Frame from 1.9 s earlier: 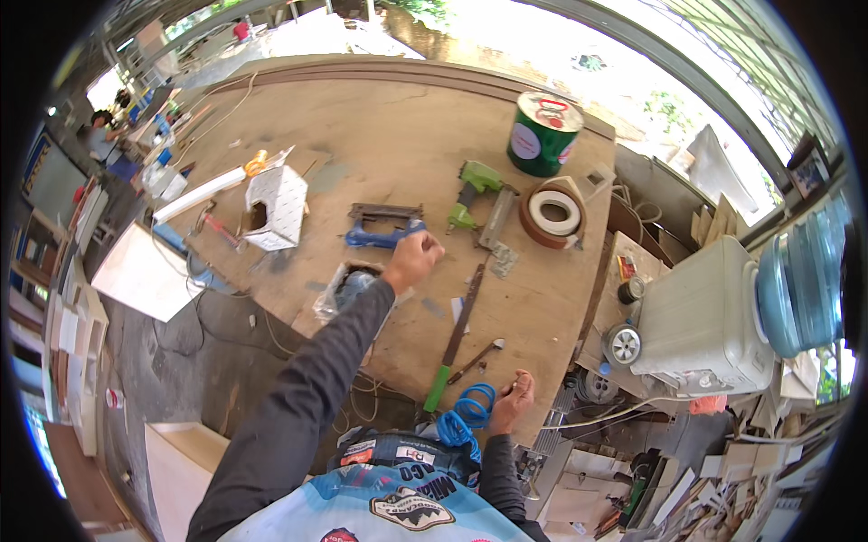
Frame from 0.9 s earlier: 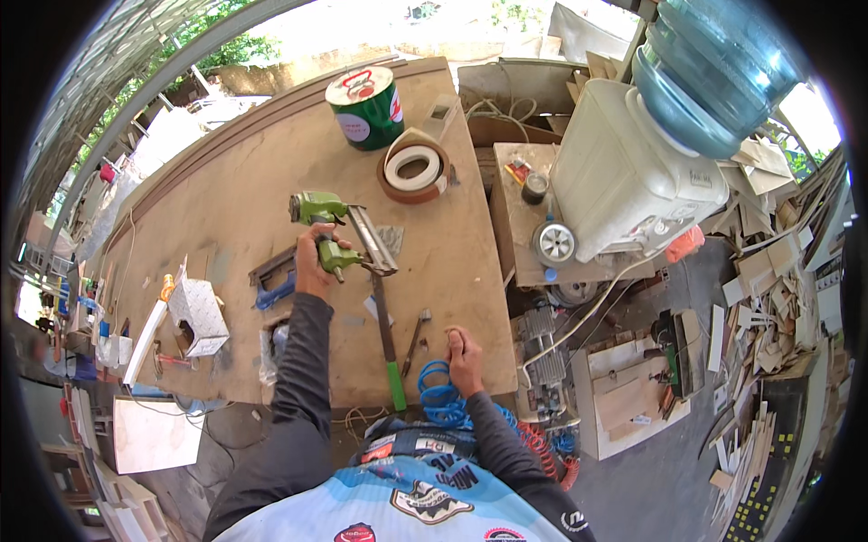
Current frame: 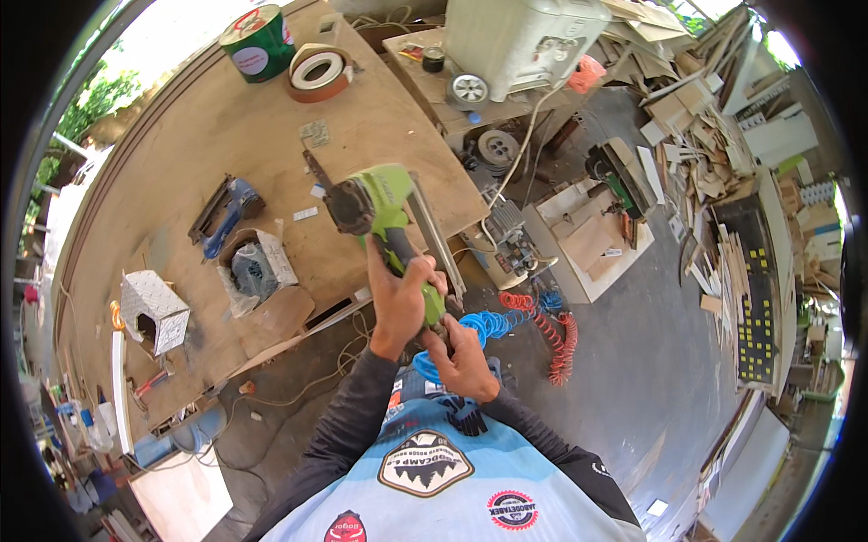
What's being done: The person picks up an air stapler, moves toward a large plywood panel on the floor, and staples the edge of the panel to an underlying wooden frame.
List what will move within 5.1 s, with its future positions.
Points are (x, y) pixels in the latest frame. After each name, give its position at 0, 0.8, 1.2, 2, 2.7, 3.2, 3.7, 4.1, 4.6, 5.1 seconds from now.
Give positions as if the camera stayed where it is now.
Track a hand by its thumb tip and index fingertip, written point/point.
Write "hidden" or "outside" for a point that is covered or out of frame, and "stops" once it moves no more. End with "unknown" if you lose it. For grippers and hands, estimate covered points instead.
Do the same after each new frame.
green air stapler: (391, 228) (547, 257) (543, 266) (387, 167) (351, 178) stops
orange air stapler: (628, 226) (628, 226) (628, 226) (628, 226) (628, 226) (628, 226) (628, 226) (628, 226) (614, 227) (657, 269)
blue coiled air hose: (481, 328) (547, 354) (564, 354) (554, 351) (562, 328) (638, 335) (669, 308) (653, 301) (668, 309) (652, 312)
left hand: (427, 256)/(406, 231) (529, 285)/(527, 280) (527, 269)/(520, 265) (363, 154)/(367, 169) (352, 181)/(337, 198) (488, 306)/(472, 308) (555, 326)/(550, 324) (628, 263)/(623, 263) (604, 242)/(593, 232) (657, 277)/(650, 274)
right hand: (423, 342)/(432, 337) (481, 356)/(478, 340) (500, 319)/(503, 303) (573, 325)/(572, 325) (628, 343)/(627, 342) (654, 293)/(649, 294) (672, 282)/(666, 282) (671, 302)/(667, 301) (696, 319)/(692, 321) (690, 313)/(686, 311)

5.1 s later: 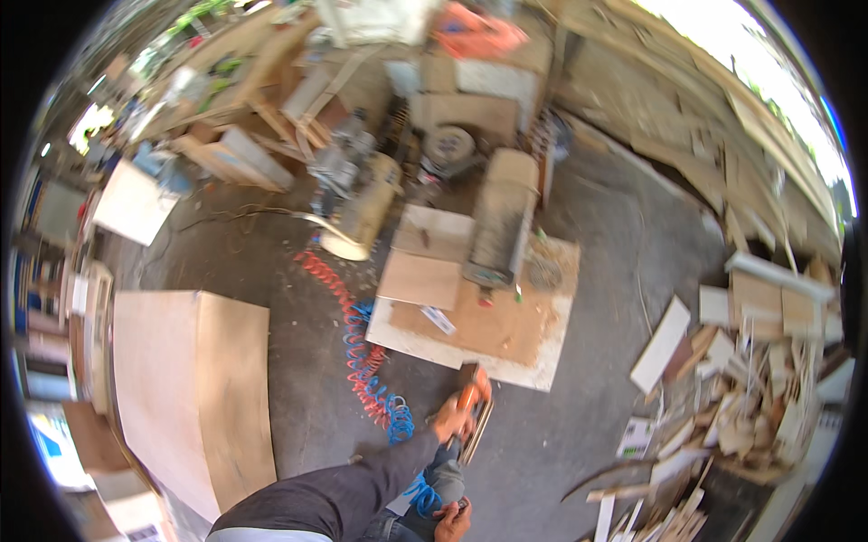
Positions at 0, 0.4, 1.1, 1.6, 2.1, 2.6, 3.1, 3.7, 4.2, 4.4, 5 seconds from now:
orange air stapler: (472, 401) (252, 491) hidden hidden (141, 526) (193, 487) (327, 474) (298, 417) (305, 393) (317, 391) (330, 378)
blue coiled air hose: (403, 431) (333, 508) outside outside outside (280, 513) (290, 442) (340, 437) (318, 367) (341, 382) (358, 367)
left hand: (468, 412)/(469, 403) (287, 495)/(284, 483) outside outside outside/(161, 535) (209, 541)/(204, 528) outside (248, 537)/(248, 539) (251, 541)/(251, 541) outside (231, 536)/(227, 536)
right hand: (453, 503)/(459, 497) (371, 513)/(373, 495) outside outside outside/(205, 529) (230, 501)/(220, 483) (350, 483)/(346, 464) (319, 421)/(308, 407) (318, 398)/(317, 388) (329, 398)/(329, 389) (346, 389)/(347, 382)

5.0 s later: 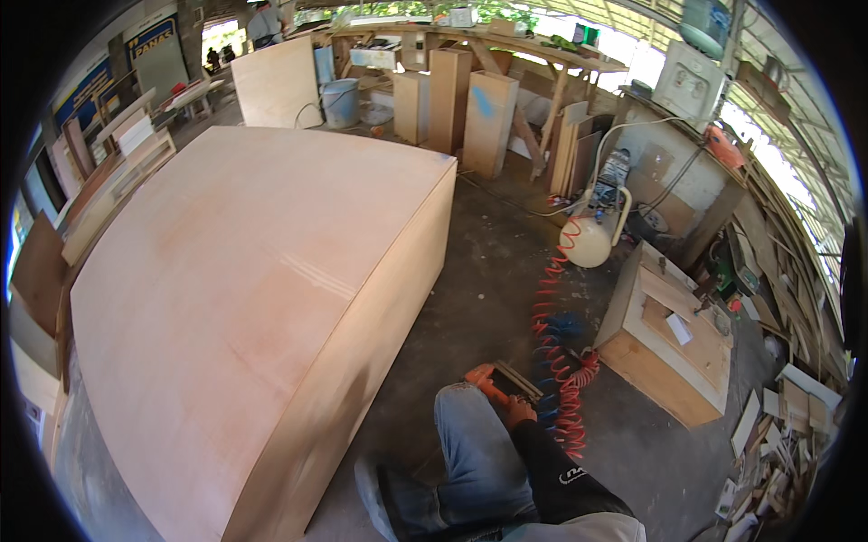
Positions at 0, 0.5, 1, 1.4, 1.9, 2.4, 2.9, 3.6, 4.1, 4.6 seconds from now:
orange air stapler: (496, 386) (494, 386) (520, 376) stops
blue coiled air hose: (551, 379) (548, 378) (538, 399) stops
long file with green handle: hidden hidden (551, 47) (551, 47) (551, 47) (551, 47) (549, 45) (538, 76) (446, 179) (469, 177)
large plywood panel: (237, 291) (237, 291) (237, 291) (237, 291) (237, 291) (242, 180) (237, 196) (259, 189) (270, 227) (277, 229)
left hand: outside outside (255, 445)/(244, 440) (329, 429)/(323, 428) (416, 241)/(409, 244) (448, 217)/(428, 200) (433, 251)/(418, 225) (449, 214)/(433, 185) (441, 217)/(384, 192) (441, 218)/(378, 192)
right hand: (508, 407)/(510, 401) (506, 421)/(511, 411) (572, 451)/(575, 456) (612, 358)/(614, 366) (574, 157)/(578, 166) (548, 65)/(556, 68) (545, 59)/(548, 63) (543, 94)/(536, 103) (459, 208)/(479, 218) (482, 202)/(502, 215)

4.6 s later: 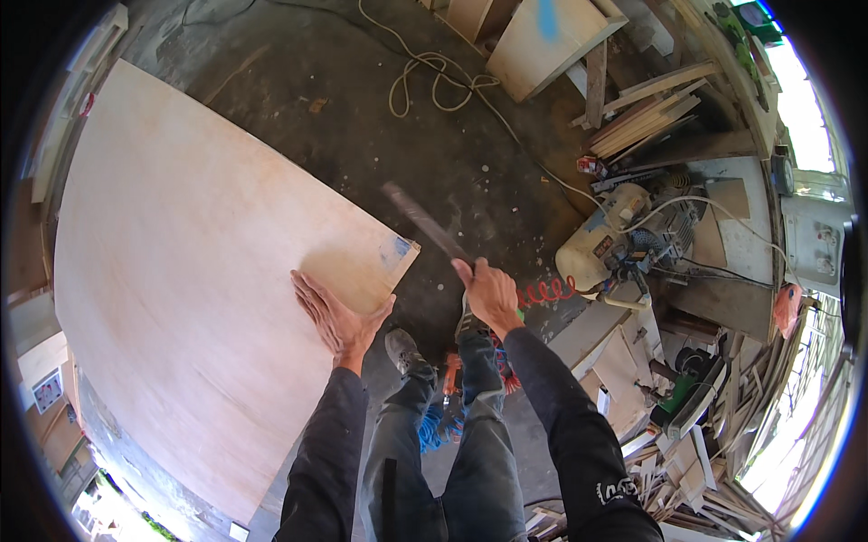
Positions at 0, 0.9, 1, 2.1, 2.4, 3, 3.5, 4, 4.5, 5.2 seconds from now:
long file with green handle: (445, 244) (728, 55) (725, 47) (746, 80) (751, 79) hidden hidden hidden hidden hidden
large plywood panel: (203, 285) (176, 247) (178, 247) (192, 281) (198, 280) (202, 316) (205, 318) (212, 312) (219, 298) (242, 294)
left hand: (389, 297)/(304, 269) (400, 271)/(395, 249) (400, 271)/(395, 250) (413, 290)/(395, 245) (358, 358)/(329, 335) (270, 504)/(253, 506) (269, 510)/(260, 510) (276, 513)/(265, 513) (279, 512)/(264, 512) (258, 517)/(255, 513)
right hand: (458, 264)/(479, 277) (725, 106)/(733, 103) (725, 96)/(732, 93) (719, 63)/(723, 54) (598, 141)/(591, 115) (451, 257)/(433, 198) (458, 211)/(446, 176) (473, 217)/(455, 183) (486, 222)/(466, 189) (459, 228)/(452, 221)

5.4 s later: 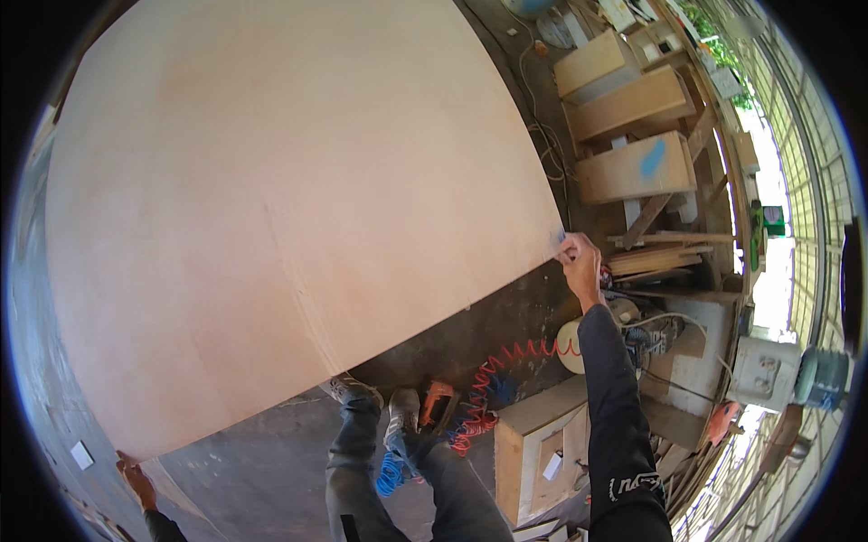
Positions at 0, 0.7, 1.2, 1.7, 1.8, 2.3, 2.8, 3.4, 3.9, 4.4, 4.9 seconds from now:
large plywood panel: (292, 203) (334, 176) (328, 174) (323, 174) (323, 177) (292, 189) (266, 198) (300, 166) (298, 169) (195, 232) (185, 262)
left hand: (119, 454)/(129, 456) (112, 452)/(100, 445) (100, 413)/(86, 406) (104, 411)/(89, 404) (107, 416)/(93, 409) (106, 447)/(97, 433) (114, 450)/(104, 435) unknown
right hand: (560, 254)/(563, 244) (563, 232)/(562, 226) (555, 221)/(557, 211) (555, 220)/(558, 211) (556, 221)/(559, 212) (560, 220)/(559, 210) (565, 223)/(566, 208) (562, 226)/(563, 224) (565, 225)/(565, 220) (574, 220)/(574, 204) (579, 221)/(577, 205)

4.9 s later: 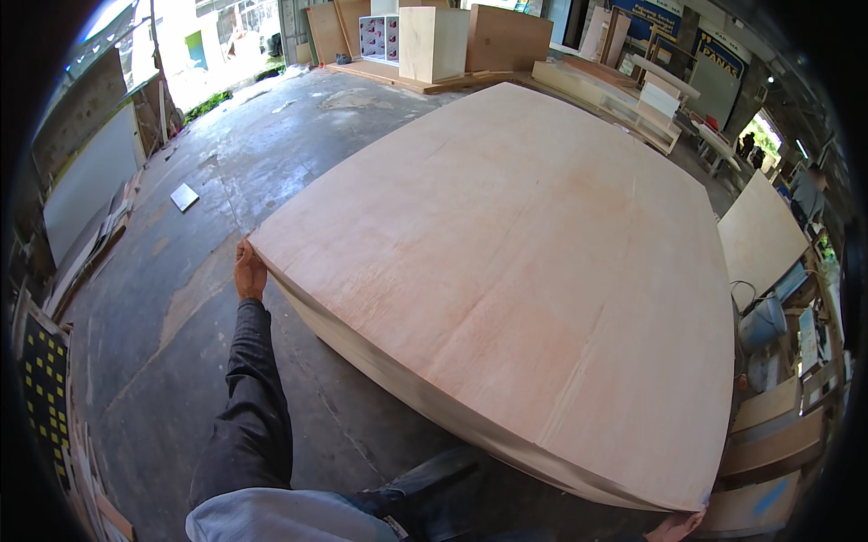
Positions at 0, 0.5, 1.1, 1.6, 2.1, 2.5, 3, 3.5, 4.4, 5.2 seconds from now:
large plywood panel: (522, 271) (519, 273) (526, 266) (600, 338) (607, 337) (607, 339) (606, 329) (581, 291) (582, 310) (658, 357)
left hand: (245, 242)/(250, 238) (244, 240)/(250, 239) (238, 235)/(242, 229) (234, 233)/(234, 217) (249, 221)/(251, 205) (244, 222)/(246, 206) (231, 226)/(234, 210) (231, 234)/(242, 223) (262, 197)/(265, 185) (691, 490)/(705, 484)
right hand: (700, 515)/(706, 503) (697, 511)/(700, 504) (689, 514)/(695, 503) (694, 507)/(693, 503) (695, 504)/(692, 503) (695, 504)/(690, 504) (693, 507)/(688, 507) (695, 511)/(690, 511) (697, 506)/(694, 502) outside

